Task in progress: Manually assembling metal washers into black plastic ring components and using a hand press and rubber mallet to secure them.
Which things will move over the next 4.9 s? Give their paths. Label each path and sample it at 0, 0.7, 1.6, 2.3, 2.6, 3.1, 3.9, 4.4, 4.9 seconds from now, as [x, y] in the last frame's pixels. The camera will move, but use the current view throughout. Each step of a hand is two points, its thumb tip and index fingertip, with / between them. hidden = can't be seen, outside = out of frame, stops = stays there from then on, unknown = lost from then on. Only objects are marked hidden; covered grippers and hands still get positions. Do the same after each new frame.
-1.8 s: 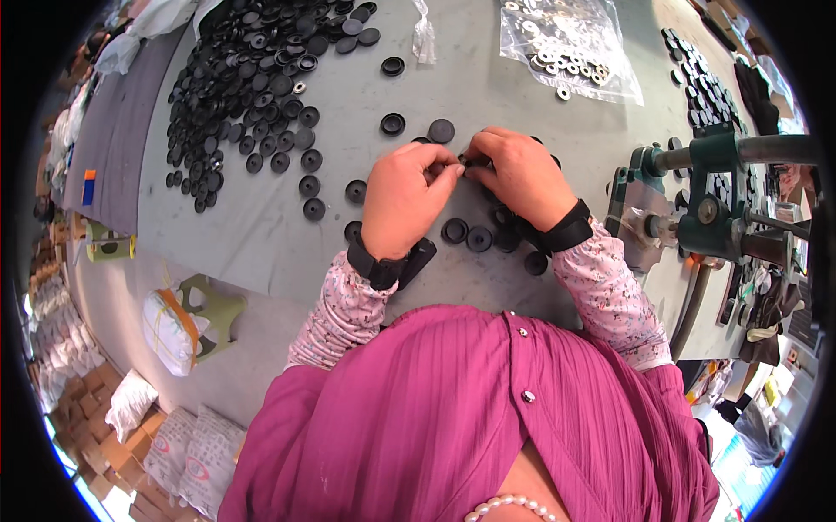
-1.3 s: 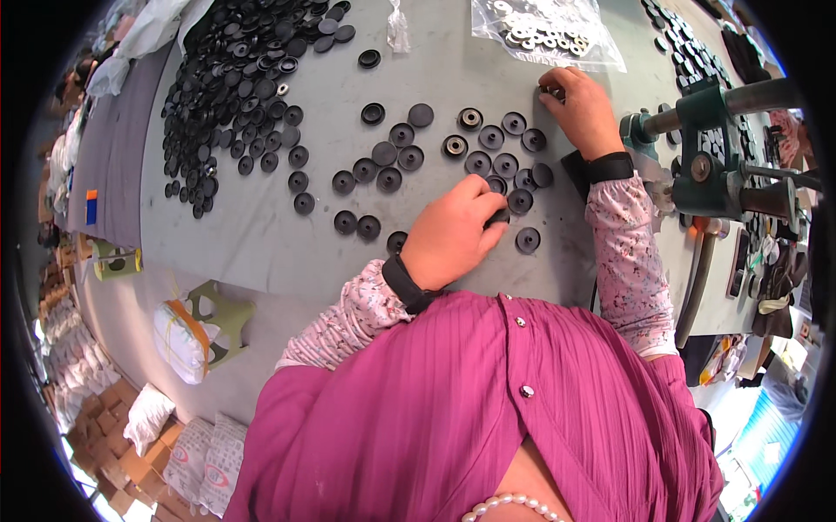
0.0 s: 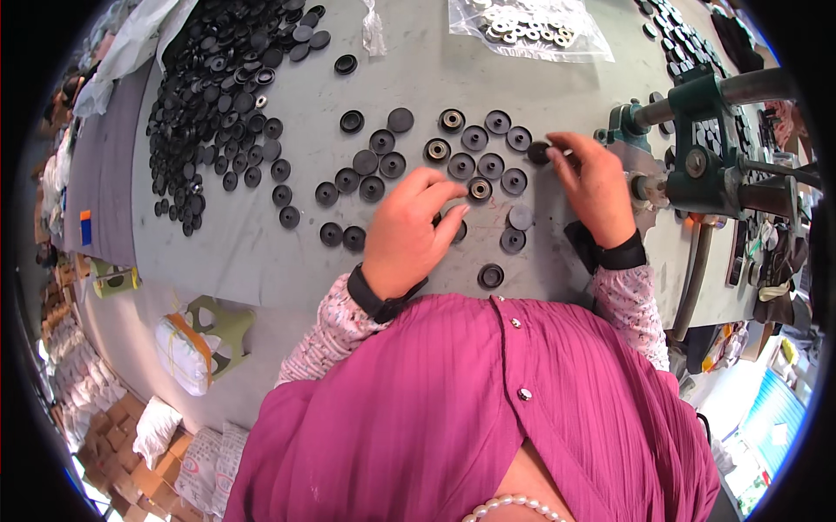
black plastic ring: [400, 120] [400, 120] [400, 120] [400, 120] [400, 120] [394, 123] [422, 135] [427, 123] [424, 127]
black plastic ring: hidden hidden [433, 212] [432, 214] [432, 214] [452, 231] stops
left hand: [461, 212]/[461, 194] [490, 230]/[493, 204] [439, 236]/[429, 208] [424, 233]/[419, 207] [394, 221]/[390, 206] [396, 129]/[389, 110] [416, 151]/[412, 121] [348, 140]/[340, 121] [359, 161]/[356, 141]
right hand: [554, 153]/[554, 140] [528, 52]/[526, 41] [568, 209]/[565, 185] [520, 219]/[516, 195] [444, 222]/[441, 209] [471, 177]/[466, 161] [468, 114]/[465, 95] [434, 132]/[431, 119] [527, 45]/[531, 31]

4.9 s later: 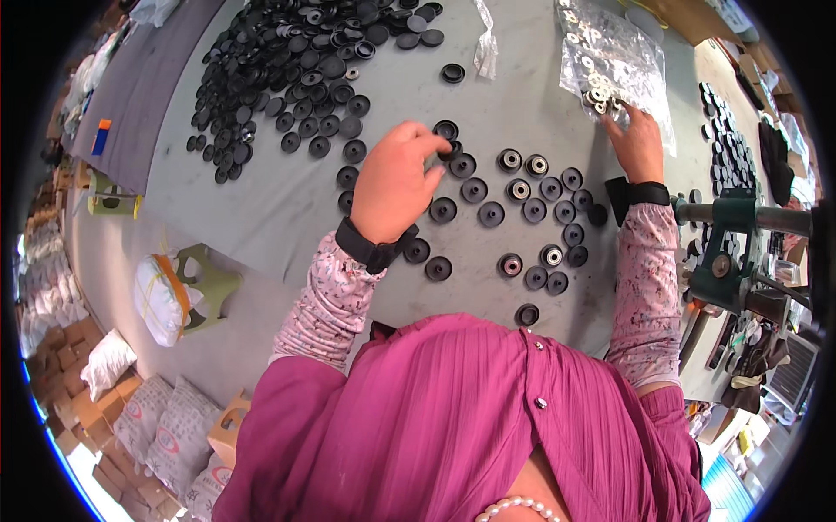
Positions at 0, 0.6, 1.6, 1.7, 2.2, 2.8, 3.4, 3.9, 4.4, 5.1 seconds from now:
black plastic ring: [452, 73] [450, 75] [479, 102] stops
black plastic ring: [445, 130] [445, 130] [445, 130] [445, 130] [445, 130] [445, 130] [445, 130] [457, 123] [467, 116] [471, 121]
metal washer: hidden hidden hidden hidden hidden [401, 100] [408, 86] [458, 117] [472, 116] [475, 121]
metal washer: hidden hidden hidden hidden hidden [385, 133] [387, 130] [400, 132] [412, 134] hidden
left hand: [437, 171]/[440, 151] [454, 97]/[442, 74] [447, 133]/[445, 120] [456, 145]/[452, 124] [500, 137]/[523, 160] [395, 96]/[411, 86] [395, 87]/[408, 88] [445, 113]/[451, 119] [413, 104]/[424, 92] [430, 104]/[444, 100]
right hand: [605, 114]/[612, 103] [598, 117]/[606, 109] [587, 93]/[598, 82] [592, 108]/[600, 101] [575, 140]/[574, 122] [587, 136]/[591, 123] [496, 110]/[490, 96] [473, 124]/[455, 96] [482, 122]/[466, 101] [488, 127]/[479, 112]

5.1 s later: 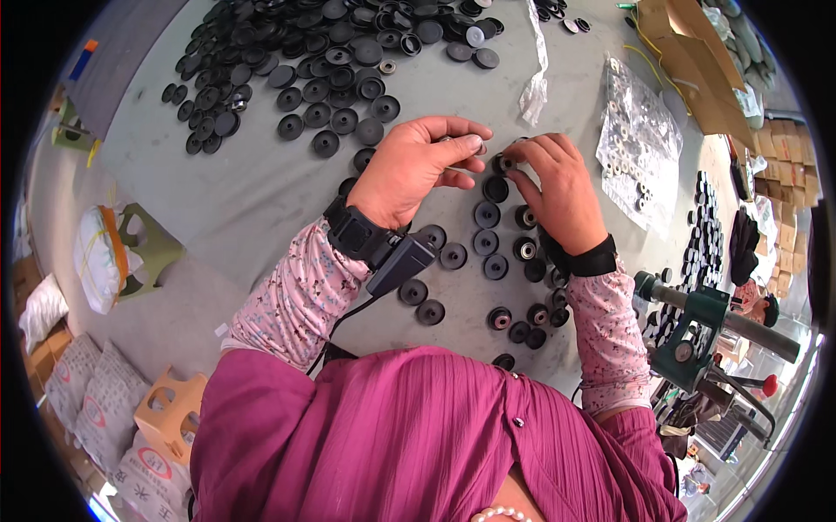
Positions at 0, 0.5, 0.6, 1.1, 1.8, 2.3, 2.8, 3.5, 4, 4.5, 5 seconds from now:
black plastic ring: [503, 163] [499, 174] [500, 183] [559, 173] hidden hidden [558, 174] stops
metal washer: [506, 163] [530, 167] [537, 169] [561, 174] hidden hidden [561, 177] [561, 177] [561, 177] hidden hidden
metal washer: hidden hidden hidden [458, 187] [444, 178] [462, 146] [445, 219] hidden hidden hidden hidden
left hand: [477, 136]/[488, 135] [508, 179]/[499, 180] [509, 189]/[501, 189] [489, 169]/[500, 165] [470, 153]/[487, 148] [470, 142]/[487, 139] [439, 207]/[446, 171] [384, 134]/[372, 120] [444, 153]/[428, 148] [458, 58]/[459, 24] [424, 51]/[429, 38]
right hand: [516, 174]/[514, 157] [507, 194]/[513, 161] [503, 207]/[508, 168] [548, 189]/[558, 160] [514, 199]/[511, 181] [501, 192]/[502, 184] [453, 242]/[449, 209] [533, 241]/[537, 214] [582, 240]/[588, 223] [563, 230]/[567, 216] [552, 212]/[560, 204]

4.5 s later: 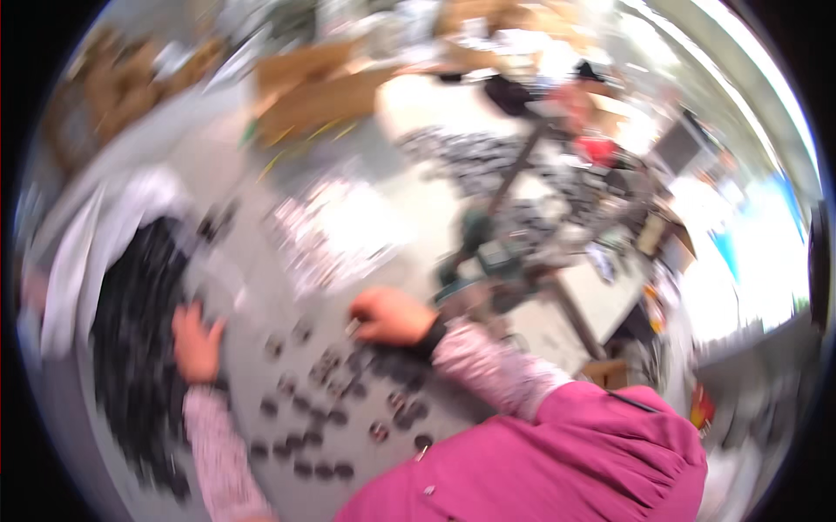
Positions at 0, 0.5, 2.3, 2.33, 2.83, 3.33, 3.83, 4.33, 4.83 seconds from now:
left hand: [214, 325]/[193, 306] [203, 335]/[198, 323] [204, 310]/[193, 307] [199, 300]/[186, 297] [201, 305]/[188, 302] [213, 309]/[218, 303] [220, 292]/[218, 286] [262, 326]/[251, 301] [269, 278]/[254, 283]

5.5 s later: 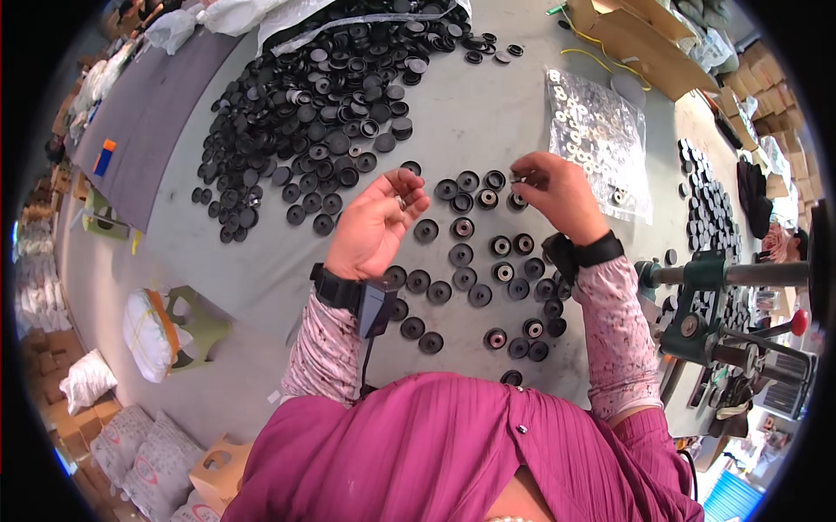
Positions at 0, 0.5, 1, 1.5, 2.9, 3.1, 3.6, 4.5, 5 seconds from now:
amber rubber mallet: [672, 379] [672, 379] [672, 379] [672, 379] [578, 178] [533, 198] [531, 229] [589, 245] [549, 224]
left hand: [399, 213]/[412, 178] [366, 177]/[373, 159] [480, 186]/[478, 170] [437, 198]/[422, 153] [416, 159]/[420, 153] [414, 150]/[420, 141] [431, 160]/[433, 153] [471, 205]/[469, 197] [434, 215]/[428, 202]
right hand: [519, 189]/[519, 172] [507, 186]/[504, 175] [541, 222]/[541, 197] [652, 393]/[660, 388] [577, 235]/[584, 201] [553, 224]/[561, 196] [549, 264]/[555, 237] [591, 285]/[592, 263] [559, 268]/[565, 238]

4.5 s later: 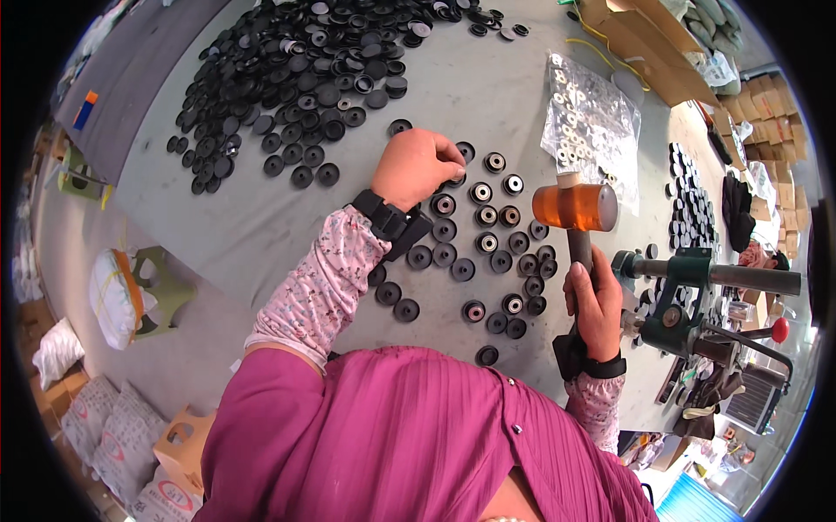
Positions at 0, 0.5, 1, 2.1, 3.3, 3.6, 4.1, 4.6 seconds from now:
amber rubber mallet: [576, 224] [539, 198] [522, 175] [596, 218] [553, 341] [525, 328] [614, 386] [630, 386]
black plastic ring: [443, 205] [443, 205] [443, 205] [430, 189] stops
left hand: [459, 171]/[457, 163] [418, 177]/[414, 163] [374, 146]/[369, 142] [428, 183]/[423, 164] [400, 293]/[401, 284] [419, 343]/[432, 321] [499, 360]/[519, 347] [584, 260]/[600, 256]
right hand: [577, 265]/[577, 244] [547, 243]/[554, 214] [517, 229]/[526, 190] [573, 260]/[583, 235] [541, 369]/[547, 344] [530, 367]/[536, 345] [612, 407]/[625, 398] [589, 393]/[596, 387]

